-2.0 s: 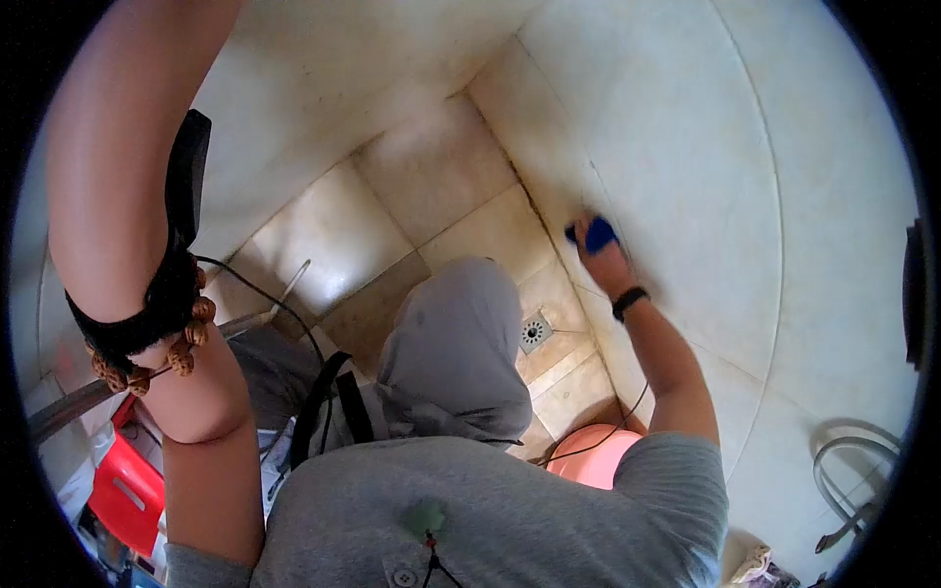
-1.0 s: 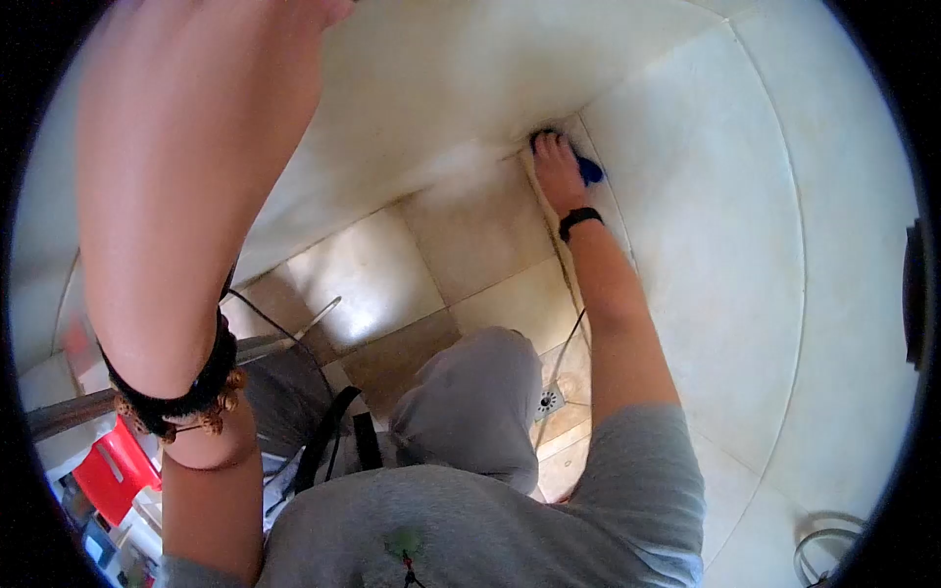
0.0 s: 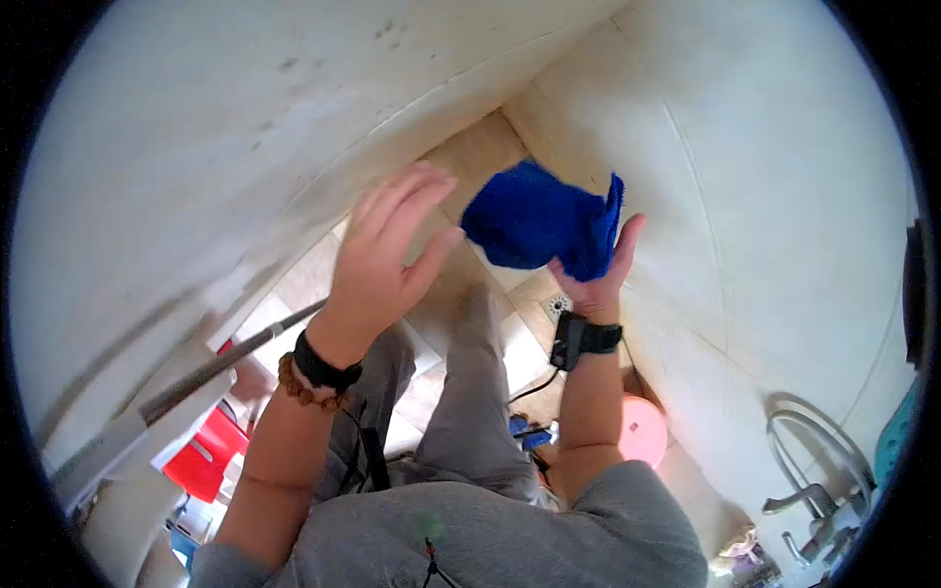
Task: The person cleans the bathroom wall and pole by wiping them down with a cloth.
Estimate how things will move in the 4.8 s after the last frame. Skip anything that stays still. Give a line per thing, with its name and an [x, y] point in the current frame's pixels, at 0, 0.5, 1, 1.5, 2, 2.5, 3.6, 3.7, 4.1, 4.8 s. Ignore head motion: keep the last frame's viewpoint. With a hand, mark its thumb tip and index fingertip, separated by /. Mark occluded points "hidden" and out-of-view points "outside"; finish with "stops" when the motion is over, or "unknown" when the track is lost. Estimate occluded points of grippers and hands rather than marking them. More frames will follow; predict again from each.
blue cleaning cloth: [541, 220] [628, 413] outside outside hidden hidden hidden hidden [824, 551] hidden
left hand: [448, 227]/[448, 181] [563, 425]/[542, 367] outside/[693, 557] outside unknown
right hand: [641, 220]/[575, 195] [694, 399]/[660, 379] outside/[721, 584] outside unknown

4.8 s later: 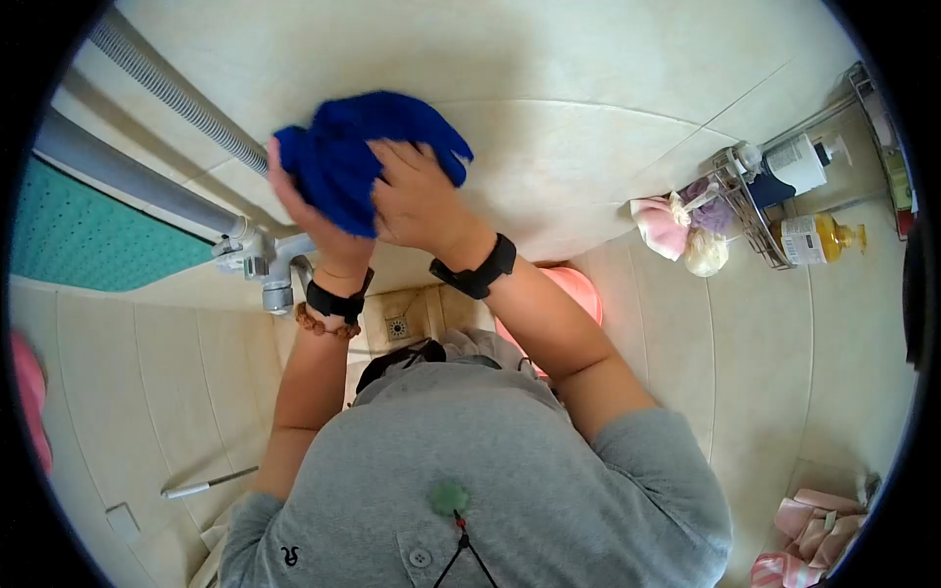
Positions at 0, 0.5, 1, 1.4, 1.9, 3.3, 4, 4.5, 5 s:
blue cleaning cloth: [365, 151] [363, 148] [378, 146] [475, 153] [650, 94] [565, 148] [554, 164] [545, 175] [412, 233]
left hand: [348, 171]/[273, 144] [380, 210]/[320, 189] [374, 199]/[302, 182] [388, 197]/[320, 186] [563, 129]/[590, 93] [517, 204]/[521, 181] unknown
right hand: [365, 202]/[365, 187] [371, 187]/[353, 172] [385, 182]/[377, 165] [491, 156]/[523, 109] [639, 73]/[676, 53] [520, 169]/[520, 171] unknown

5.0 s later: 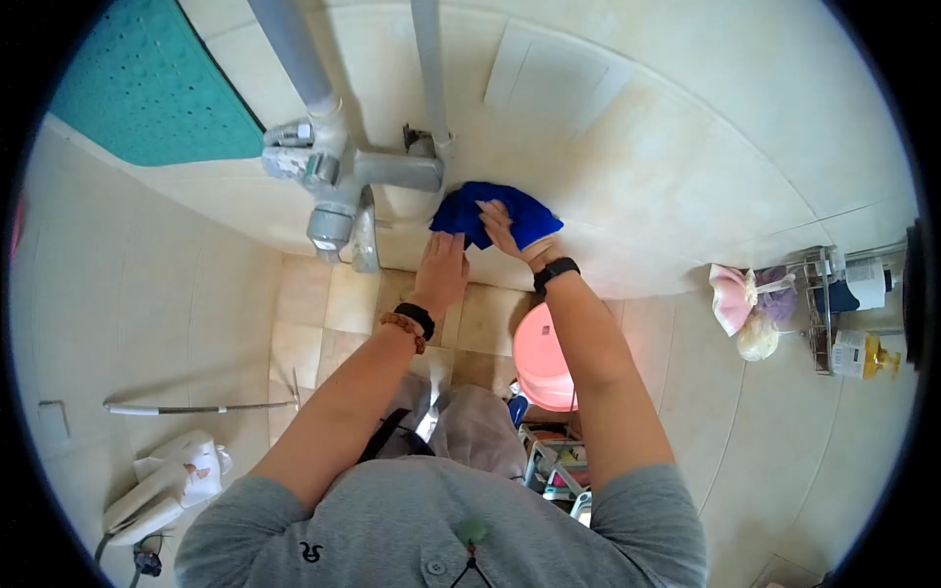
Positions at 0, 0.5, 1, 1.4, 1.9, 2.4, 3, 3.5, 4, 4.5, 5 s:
blue cleaning cloth: [494, 215] [529, 199] [563, 214] [653, 165] [578, 234] [460, 234] [491, 227] [442, 212] [506, 185] [628, 246] [547, 222]
left hand: [463, 259]/[455, 228] [491, 242]/[477, 203] [517, 243]/[524, 205] [573, 197]/[577, 158] [524, 232]/[555, 223] [436, 240]/[430, 223] [446, 234]/[441, 215] [416, 222]/[397, 209] [466, 204]/[439, 191] [606, 256]/[622, 246] [508, 229]/[507, 211]
right hand: [486, 222]/[478, 205] [519, 216]/[522, 212] [546, 226]/[550, 200] [628, 137]/[663, 122] [620, 229]/[622, 221] [449, 250]/[457, 248] [500, 206]/[522, 192] [436, 218]/[434, 205] [500, 193]/[500, 184] [659, 242]/[652, 232] [536, 214]/[546, 210]

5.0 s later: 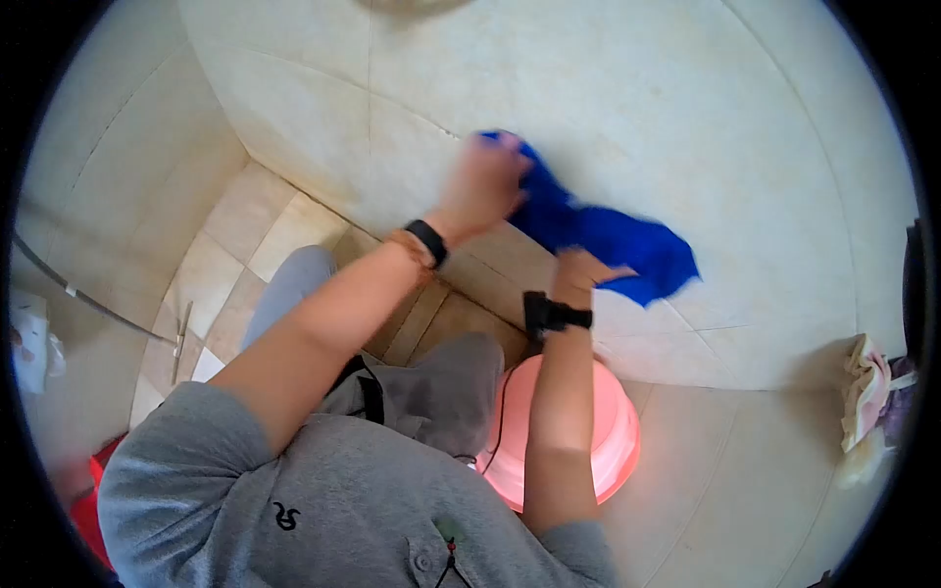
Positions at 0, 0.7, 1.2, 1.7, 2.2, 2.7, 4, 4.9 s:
blue cleaning cloth: [591, 228] [626, 234] [578, 178] [372, 95] [530, 183] [522, 160] [446, 100] [883, 153]
left hand: [527, 204]/[540, 169] [563, 214]/[576, 182] [518, 137]/[534, 99] [383, 74]/[337, 43] [504, 160]/[500, 127] [495, 127]/[450, 79] [430, 87]/[482, 95] [809, 83]/[859, 111]
right hand: [574, 215]/[591, 217] [593, 206]/[604, 196] [556, 187]/[569, 179] [381, 122]/[375, 96] [533, 204]/[541, 171] [533, 175]/[540, 157] [452, 104]/[448, 91] unknown

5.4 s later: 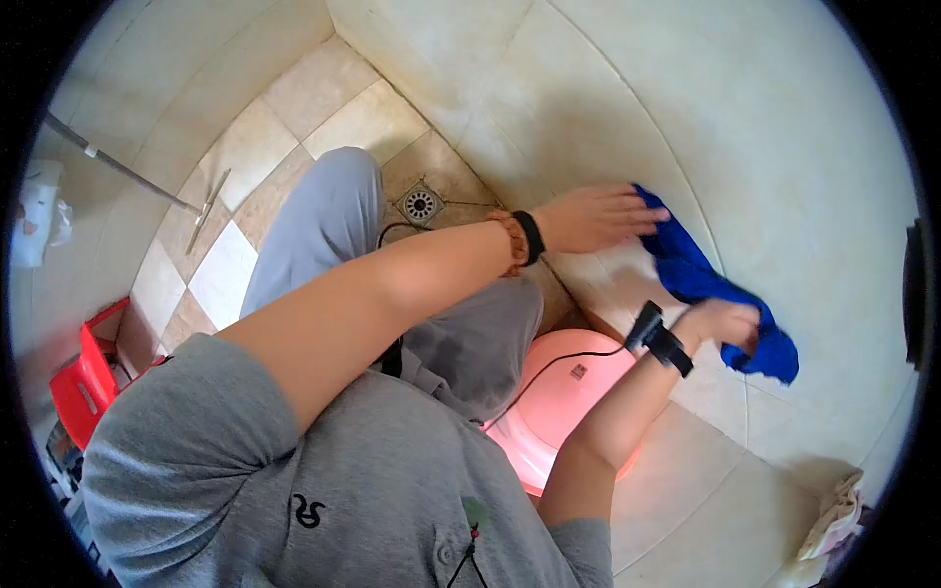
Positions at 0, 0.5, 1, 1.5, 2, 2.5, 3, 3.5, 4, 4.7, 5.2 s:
blue cleaning cloth: [706, 287] [550, 73] [730, 359] hidden outside [685, 519] [718, 462] [668, 460] outside outside outside
left hand: [628, 242]/[652, 228] [541, 121]/[535, 80] [630, 313]/[664, 296] [738, 489]/[778, 505] [810, 375]/[866, 410] [833, 302]/[886, 334] [842, 286]/[898, 325] [827, 310]/[898, 357] [852, 241]/[900, 240] unknown
right hand: [746, 306]/[746, 318] [537, 59]/[539, 46] [741, 364]/[767, 365] unknown

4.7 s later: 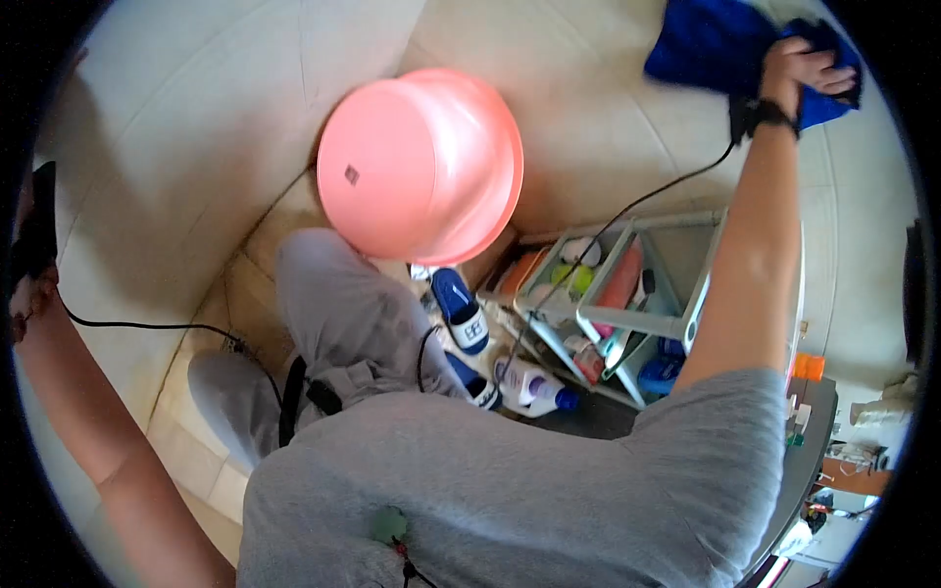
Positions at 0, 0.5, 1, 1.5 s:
blue cleaning cloth: [747, 56] [750, 77] [752, 64] [825, 72]
right hand: [802, 40]/[821, 49] [796, 40]/[830, 64] [803, 42]/[834, 84] [829, 64]/[845, 76]

